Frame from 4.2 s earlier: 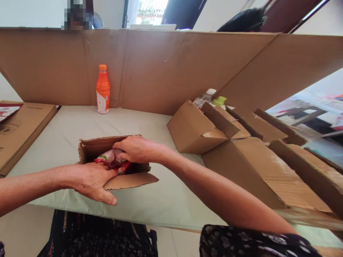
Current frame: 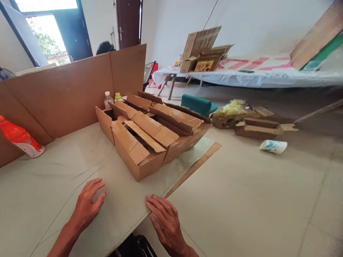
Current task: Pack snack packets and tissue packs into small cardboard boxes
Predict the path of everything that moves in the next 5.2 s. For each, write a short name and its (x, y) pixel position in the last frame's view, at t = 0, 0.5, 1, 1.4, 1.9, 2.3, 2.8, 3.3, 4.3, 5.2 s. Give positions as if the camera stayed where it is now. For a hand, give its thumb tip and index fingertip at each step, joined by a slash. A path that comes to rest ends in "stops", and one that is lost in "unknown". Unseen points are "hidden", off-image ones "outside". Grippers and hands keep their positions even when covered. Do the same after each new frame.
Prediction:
small white and pink snack packet: (136, 143) (136, 143) (136, 143) (136, 143) (134, 143) (131, 141) (128, 139) (84, 142) (42, 146) (42, 146)
red-edged snack packet: (128, 144) (128, 144) (128, 144) (128, 144) (128, 144) (125, 139) (122, 134) (78, 150) (45, 156) (45, 156)
left hand: (102, 192)/(106, 185) (119, 156)/(125, 140) (123, 147)/(135, 144) (114, 160)/(124, 157) (117, 163)/(125, 161) (120, 165)/(126, 162) (128, 162)/(126, 161) (79, 184)/(79, 174) (83, 144)/(87, 134) (104, 133)/(103, 130)

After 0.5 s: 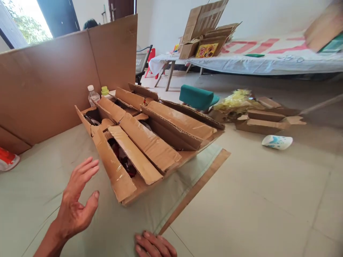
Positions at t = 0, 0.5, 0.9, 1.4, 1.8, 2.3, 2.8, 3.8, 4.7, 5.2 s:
small cardboard box: (126, 164) (127, 164) (119, 162) (121, 166) (120, 166) (121, 167) (125, 174) stops
small white and pink snack packet: (121, 158) (121, 158) (121, 158) (120, 157) (117, 154) (113, 151) (54, 160) (13, 159) stops
red-edged snack packet: (112, 157) (112, 157) (112, 157) (112, 157) (109, 153) (103, 147) (41, 176) (14, 174) stops
left hand: (94, 187)/(100, 168) (97, 178)/(114, 173) (88, 190)/(103, 184) (95, 190)/(106, 188) (100, 192)/(107, 189) (110, 188)/(108, 185) (55, 208)/(55, 195) (54, 162)/(60, 148) (84, 144)/(83, 139) (84, 147)/(83, 140)

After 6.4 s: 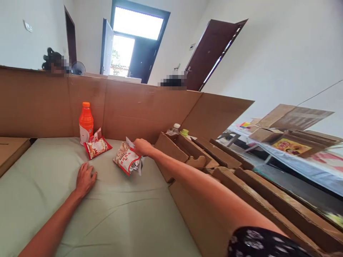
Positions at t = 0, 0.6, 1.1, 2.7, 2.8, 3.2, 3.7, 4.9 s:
white and brown patterned snack packets: (128, 158) (117, 142) stops
red snack bag with white sachets: hidden hidden hidden hidden (210, 179) (109, 162) (109, 162) hidden
left hand: (97, 172)/(95, 166) (94, 170)/(94, 167) (146, 163)/(143, 153) (180, 201)/(183, 198) (146, 210)/(148, 213) (121, 198)/(121, 193) (194, 152)/(197, 148) (208, 155)/(205, 149)
right hand: (135, 149)/(133, 150) (160, 133)/(157, 135) (318, 208)/(297, 202) unknown

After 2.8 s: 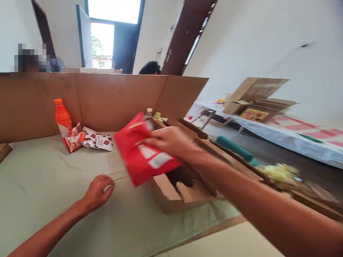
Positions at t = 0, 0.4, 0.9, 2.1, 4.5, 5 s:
red snack bag with white sachets: (144, 151) (78, 153) (78, 153) hidden (58, 172) (61, 167)
purple tissue pack: hidden hidden hidden (171, 128) (67, 147) (67, 147)
purple tissue pack: hidden hidden hidden hidden (94, 155) (84, 157)
left hand: (112, 185)/(115, 188) (95, 181)/(97, 178) (149, 133)/(153, 129) (166, 134)/(165, 130) (56, 174)/(48, 166) unknown
right hand: (143, 142)/(148, 150) (117, 120)/(113, 122) (170, 125)/(170, 127) (170, 124)/(175, 121) (99, 147)/(99, 145) (142, 129)/(137, 130)

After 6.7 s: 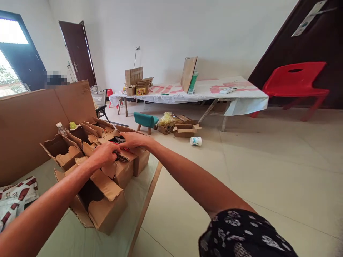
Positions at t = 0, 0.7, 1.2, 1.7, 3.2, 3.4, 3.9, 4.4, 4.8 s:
red snack bag with silver sachets: hidden (115, 143) (130, 122) hidden hidden hidden outside stops
clear and red rice cracker bag: hidden hidden hidden hidden hidden hidden hidden (92, 130) (88, 112)
left hand: (112, 155)/(120, 155) (120, 156)/(120, 152) (122, 164)/(119, 159) outside (7, 188)/(12, 169) (64, 144)/(72, 133) (98, 140)/(97, 136) stops
right hand: (120, 147)/(120, 139) (118, 147)/(121, 143) (124, 118)/(125, 118) unknown

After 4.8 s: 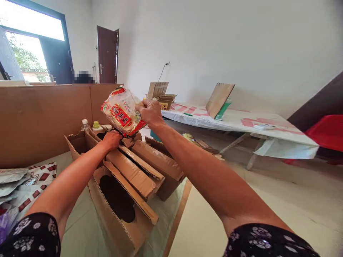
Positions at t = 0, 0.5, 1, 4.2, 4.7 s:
small cardboard box: (119, 207) (119, 207) (119, 207) (119, 207) outside
clear and red rice cracker bag: (123, 111) (116, 114) outside outside outside
left hand: (124, 144)/(122, 138) (45, 190)/(55, 179) outside unknown
right hand: (136, 106)/(135, 110) (145, 105)/(145, 113) (2, 179)/(15, 183) outside outside

